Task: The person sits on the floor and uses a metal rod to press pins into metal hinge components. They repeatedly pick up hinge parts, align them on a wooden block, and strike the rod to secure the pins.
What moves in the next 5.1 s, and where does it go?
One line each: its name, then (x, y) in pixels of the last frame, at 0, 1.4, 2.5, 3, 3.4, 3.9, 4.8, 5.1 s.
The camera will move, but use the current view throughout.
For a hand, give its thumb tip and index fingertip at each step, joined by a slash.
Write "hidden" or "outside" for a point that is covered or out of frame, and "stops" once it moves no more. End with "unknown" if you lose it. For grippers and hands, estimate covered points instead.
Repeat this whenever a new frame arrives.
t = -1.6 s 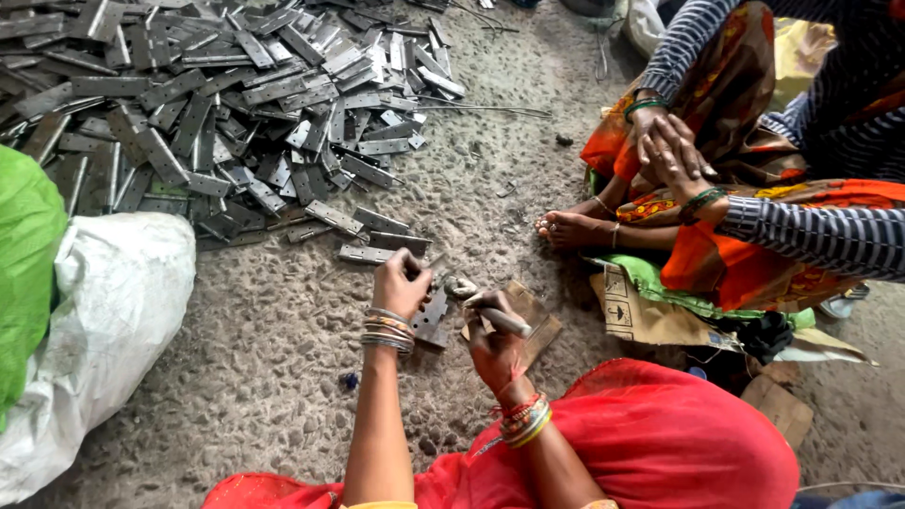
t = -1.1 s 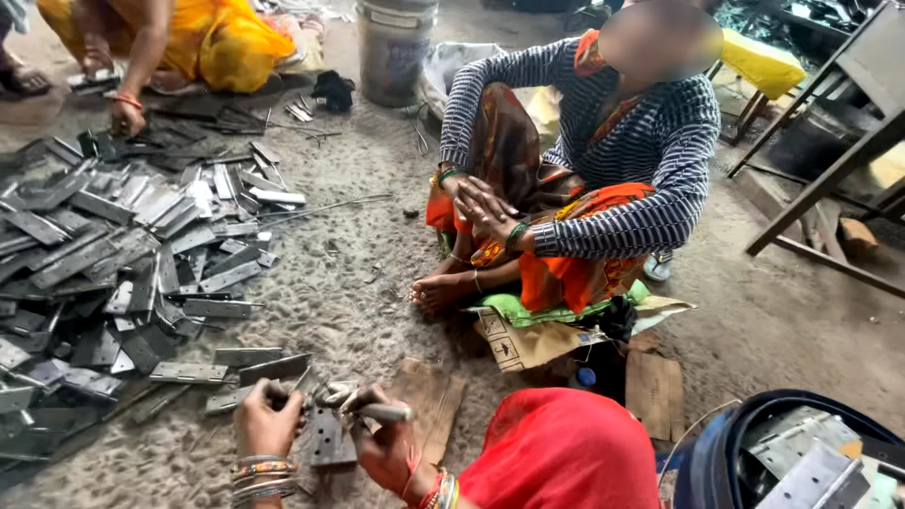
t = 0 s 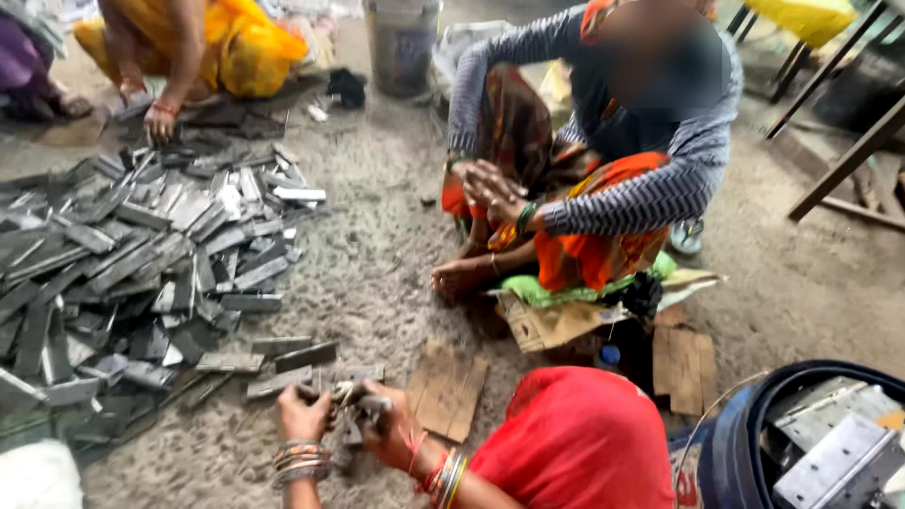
thick metal rod: (371, 403) (400, 404) (386, 409) (382, 374) (344, 412) (360, 411) (396, 393) (395, 399)
dark metal hinge with pin: (311, 394) (298, 408) (294, 407) (292, 406) (293, 404) (302, 391) (318, 382) (306, 390)
left hand: (327, 401)/(317, 408) (313, 402)/(303, 414) (303, 402)/(294, 410) (298, 405)/(294, 411) (305, 403)/(299, 408) (310, 389)/(308, 393) (330, 379)/(328, 384) (322, 385)/(317, 390)
right hand: (365, 435)/(353, 418) (367, 412)/(363, 405) (354, 419)/(354, 411) (370, 406)/(367, 387) (367, 428)/(345, 410) (357, 450)/(356, 412) (365, 412)/(368, 391) (367, 411)/(371, 391)

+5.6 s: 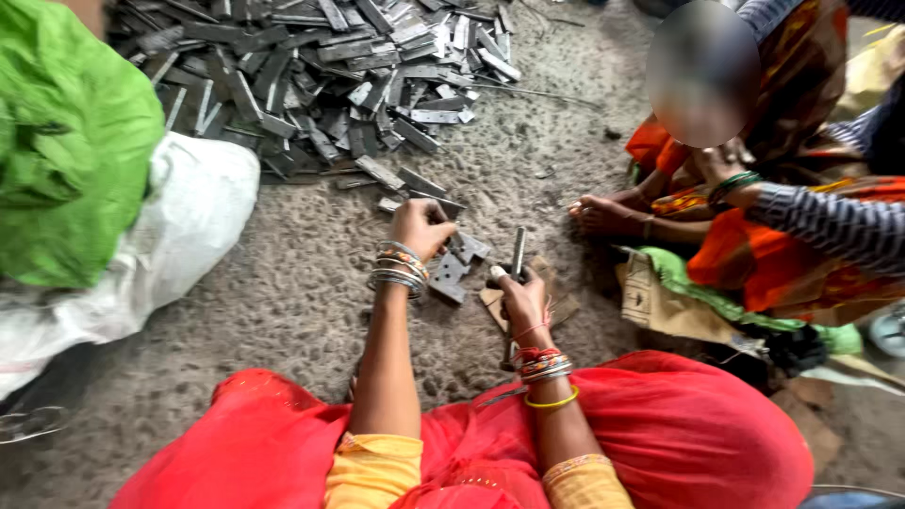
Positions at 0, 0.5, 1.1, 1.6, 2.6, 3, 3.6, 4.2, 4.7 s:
thick metal rod: (515, 290) (513, 292) (508, 294) (515, 293) (502, 291) (493, 277) (494, 276) (484, 292) (488, 278)
dark metal hinge with pin: (441, 219) (484, 222) (483, 236) (456, 242) (457, 265) (457, 264) (457, 268) stops
left hand: (455, 221)/(448, 227) (484, 209)/(477, 215) (471, 212)/(480, 207) (456, 228)/(453, 222) (465, 251)/(462, 250) (465, 249)/(461, 253) stops
right hand: (500, 268)/(503, 268) (507, 265)/(504, 267) (508, 264)/(503, 272) (506, 266)/(503, 277) (495, 281)/(490, 276) (494, 288)/(494, 270) (492, 290)/(490, 270) (491, 297)/(490, 283) (489, 293)/(488, 275)

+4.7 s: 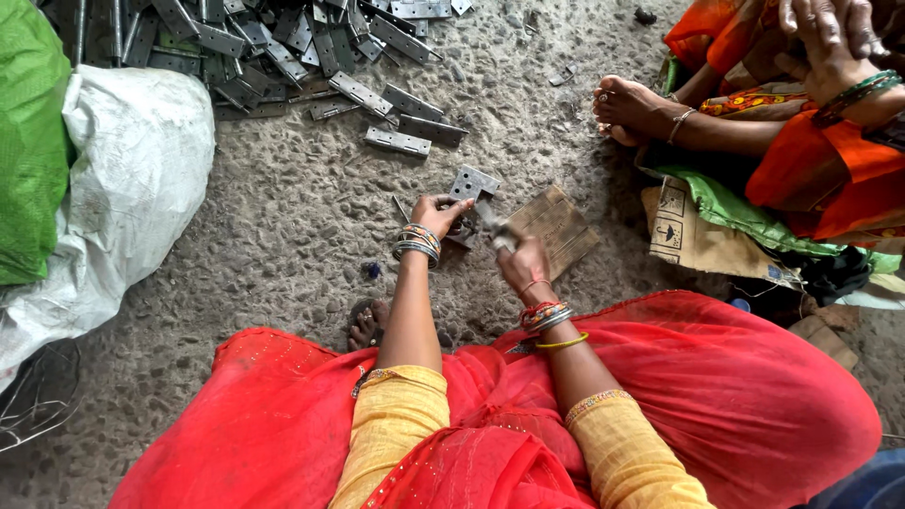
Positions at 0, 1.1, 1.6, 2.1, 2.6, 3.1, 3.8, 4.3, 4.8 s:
thick metal rod: (498, 230) (517, 245) (529, 234) (525, 233) (524, 234) (527, 183) (494, 174) (526, 131) (537, 149)
dark metal hinge with pin: (458, 223) (465, 223) (456, 201) (447, 203) (454, 194) stops
left hand: (471, 201)/(466, 206) (461, 217)/(467, 207) (454, 205)/(454, 198) (447, 205)/(440, 194) (455, 199)/(451, 192) (452, 200)/(449, 190) (459, 199)/(452, 188) stops
right hand: (499, 248)/(497, 226) (511, 231)/(511, 232) (524, 219)/(528, 218) (521, 218)/(526, 214) (519, 218)/(523, 215) (520, 181)/(530, 176) (493, 187)/(485, 171) (530, 113)/(556, 78) (538, 157)/(545, 158)

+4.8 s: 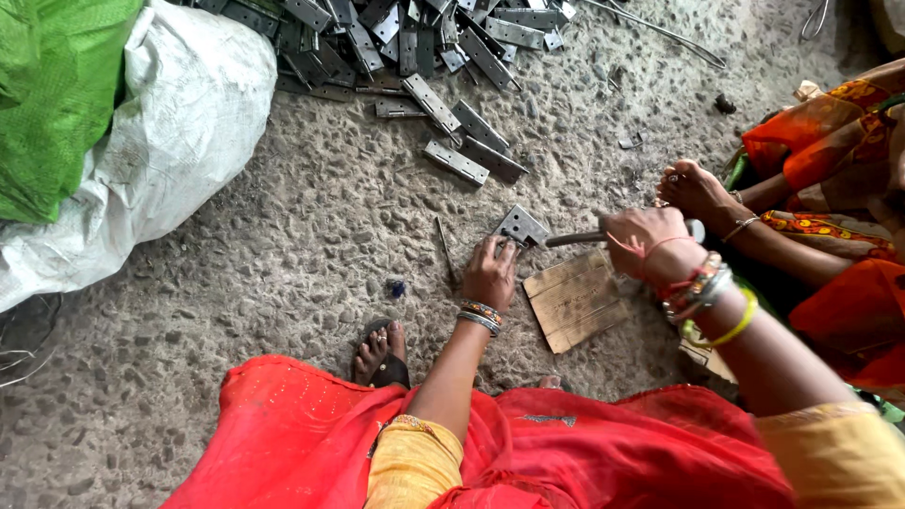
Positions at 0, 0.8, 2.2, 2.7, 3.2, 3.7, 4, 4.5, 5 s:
thick metal rod: (615, 235) (593, 234) (578, 229) (600, 219) (575, 228) (578, 226) (584, 224) (589, 221) (574, 221)
right hand: (614, 243)/(621, 245) (606, 248)/(605, 245) (583, 240)/(585, 240) (599, 237)/(596, 229) (588, 235)/(594, 237) (580, 235)/(580, 233) (586, 239)/(594, 233) (591, 236)/(588, 230) (572, 237)/(579, 227)

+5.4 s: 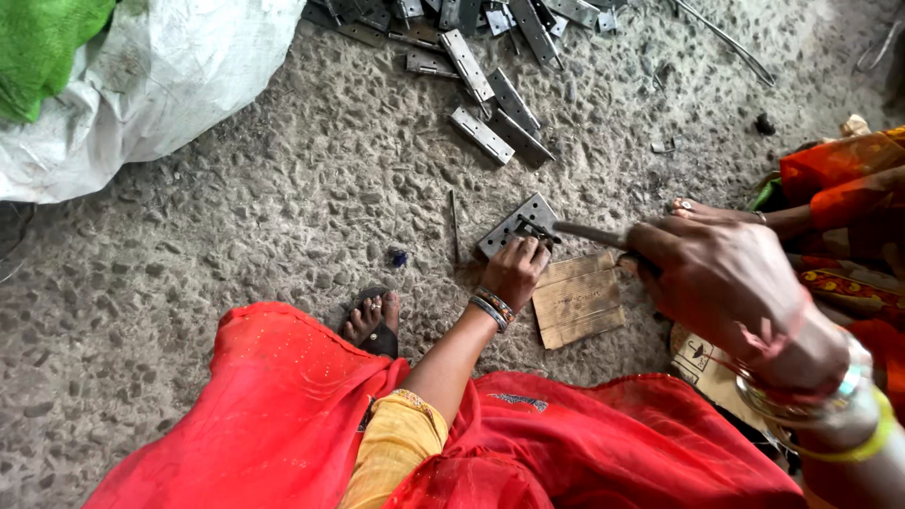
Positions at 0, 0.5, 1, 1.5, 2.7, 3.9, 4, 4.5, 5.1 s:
thick metal rod: (625, 242) (599, 241) (610, 251) (632, 239) (647, 273) (609, 311) stops
dark metal hinge with pin: (537, 230) (537, 230) (536, 235) (541, 234) (537, 231) (638, 266) (620, 238) (654, 189) (661, 222)
left hand: (538, 262)/(542, 249) (538, 261)/(546, 249) (540, 262)/(546, 252) (542, 261)/(545, 251) (538, 231)/(530, 222) (671, 233)/(651, 230) (657, 211)/(640, 217) (626, 145)/(596, 127) (661, 239)/(669, 224)
right hand: (628, 262)/(636, 249) (621, 250)/(624, 256) (618, 261)/(620, 254) (620, 253)/(625, 241) (650, 284)/(653, 271) (628, 280)/(617, 279) (642, 269)/(620, 270) (719, 234)/(714, 220) (685, 238)/(690, 237)

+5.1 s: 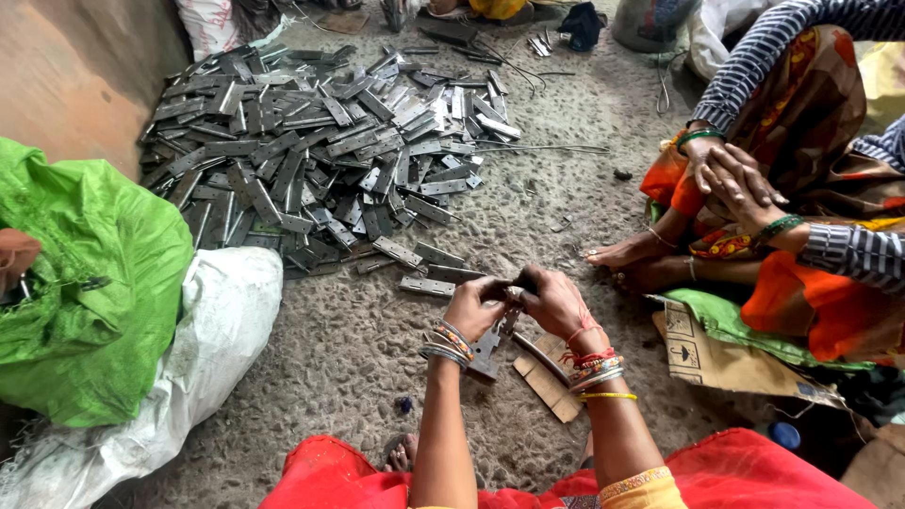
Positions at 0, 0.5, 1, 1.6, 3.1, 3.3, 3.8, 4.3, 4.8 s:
thick metal rod: (542, 358) (542, 358) (549, 368) (480, 298) (464, 331) (486, 276) (501, 306) (503, 315) (510, 330)
dark metal hinge with pin: (501, 291) (471, 310) (469, 303) (454, 306) (451, 314) (449, 318) (458, 333) (457, 346) (472, 347)
left hand: (510, 300)/(510, 288) (472, 288)/(471, 288) (455, 286)/(456, 286) (445, 303)/(445, 295) (443, 311)/(442, 304) (436, 309)/(438, 302) (448, 318)/(448, 317) (458, 341)/(449, 337) (469, 344)/(467, 340)
right hand: (515, 292)/(522, 289) (538, 333)/(544, 333) (544, 387)/(551, 391) (489, 317)/(489, 308) (488, 336)/(483, 318) (492, 330)/(492, 312) (501, 317)/(505, 305) (510, 334)/(512, 317) (509, 348)/(514, 332)

